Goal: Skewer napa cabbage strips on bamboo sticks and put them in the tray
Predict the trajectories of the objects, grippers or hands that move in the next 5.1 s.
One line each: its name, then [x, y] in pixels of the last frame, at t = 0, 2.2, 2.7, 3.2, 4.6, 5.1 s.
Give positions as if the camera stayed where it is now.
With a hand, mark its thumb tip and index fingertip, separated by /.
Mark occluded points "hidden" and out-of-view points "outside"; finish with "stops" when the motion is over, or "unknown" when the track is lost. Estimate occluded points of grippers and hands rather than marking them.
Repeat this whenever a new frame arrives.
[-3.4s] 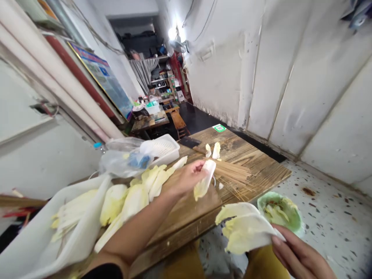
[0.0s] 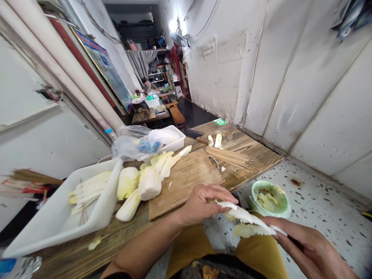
bamboo skewer of cabbage leaves: [253, 222] [75, 176] [84, 178] [95, 179] stops
left hand: [233, 207]/[238, 202] [67, 171]/[78, 172] [74, 169]/[78, 172] [93, 162]/[92, 160] [229, 186]/[229, 177] [235, 177]/[230, 170]

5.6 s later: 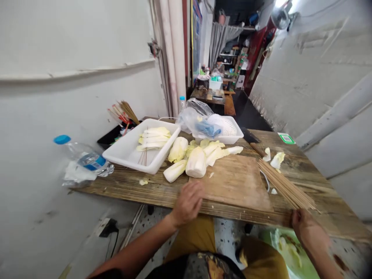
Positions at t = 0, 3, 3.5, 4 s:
trimmed napa cabbage head: [196, 162] [196, 177] [234, 160] [257, 150]
left hand: [200, 200]/[206, 190] [201, 182]/[201, 155] unknown

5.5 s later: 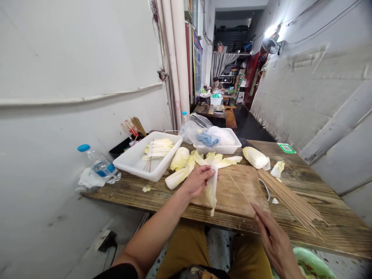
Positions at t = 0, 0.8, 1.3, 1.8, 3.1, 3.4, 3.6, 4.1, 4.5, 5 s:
single bamboo skewer: [241, 191] [235, 201] [243, 205] [246, 209] [253, 219] [253, 221] [252, 222] [255, 245] [257, 254] [258, 255]
napa cabbage strip: [212, 188] [221, 212] [218, 210] [221, 209] [225, 220] [226, 216] [229, 216] [238, 244] [239, 254] [240, 257]
left hand: [216, 171]/[214, 170] [228, 195]/[225, 194] [225, 189]/[223, 190] [229, 192]/[228, 192] [236, 201]/[235, 200] [236, 200]/[235, 200] [239, 205]/[240, 205] [249, 236]/[251, 241] [251, 246]/[254, 252] [256, 255]/[259, 260]
right hand: [258, 221]/[252, 206] [253, 227]/[244, 209] [276, 240]/[261, 213] [288, 247]/[264, 219] [299, 267]/[274, 231] unknown

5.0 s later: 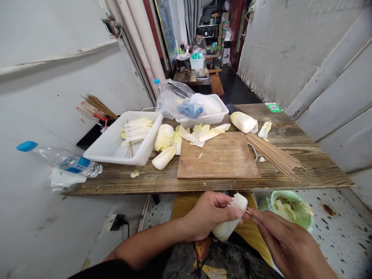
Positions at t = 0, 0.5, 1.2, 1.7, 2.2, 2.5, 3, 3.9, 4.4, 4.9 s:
single bamboo skewer: [247, 212] [246, 212] [231, 203] [251, 178] [257, 177] [256, 172] [239, 188] [240, 189] [244, 192] [244, 192]
napa cabbage strip: [230, 218] [229, 219] [234, 218] [248, 197] [256, 188] [256, 184] [248, 207] [251, 206] [254, 212] [255, 213]
napa cabbage strip: hidden hidden hidden [208, 134] [213, 133] [216, 135] [221, 190] [218, 190] [217, 186] [218, 187]
left hand: [245, 214]/[248, 216] [243, 214]/[245, 219] [246, 217]/[246, 223] [227, 167]/[226, 158] [204, 137]/[207, 136] [206, 137]/[211, 131] [212, 163]/[215, 163] [220, 184]/[224, 175] [222, 180]/[220, 174] [222, 178]/[221, 174]
right hand: [262, 225]/[245, 213] [268, 233]/[246, 211] [262, 225]/[250, 219] [270, 206]/[262, 199] [271, 201]/[265, 191] [267, 191]/[259, 186] [258, 204]/[255, 200] [259, 203]/[258, 210] [264, 208]/[263, 215] [265, 210]/[265, 216]

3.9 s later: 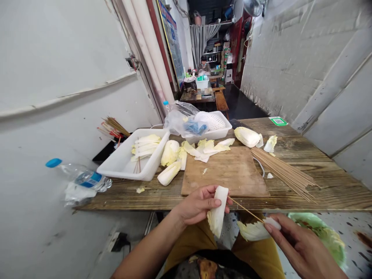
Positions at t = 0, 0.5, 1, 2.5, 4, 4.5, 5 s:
single bamboo skewer: [246, 210] [249, 213] [250, 213] [260, 229] [250, 197] [245, 199] [251, 187]
napa cabbage strip: [258, 230] [262, 238] [264, 240] [264, 259] [247, 219] [242, 219] [249, 211]
napa cabbage strip: [218, 211] [217, 207] [218, 207] [239, 220] [242, 204] [234, 208] [247, 196]
left hand: [223, 203]/[227, 194] [224, 199]/[223, 192] [225, 197]/[225, 192] [246, 224]/[241, 216] [243, 206]/[244, 189] [248, 204]/[245, 204] [209, 152]/[205, 150]
right hand: [266, 227]/[267, 236] [272, 234]/[273, 242] [275, 236]/[275, 243] [276, 246]/[280, 263] [259, 210]/[255, 213] [252, 213]/[250, 218] [262, 209]/[257, 208]

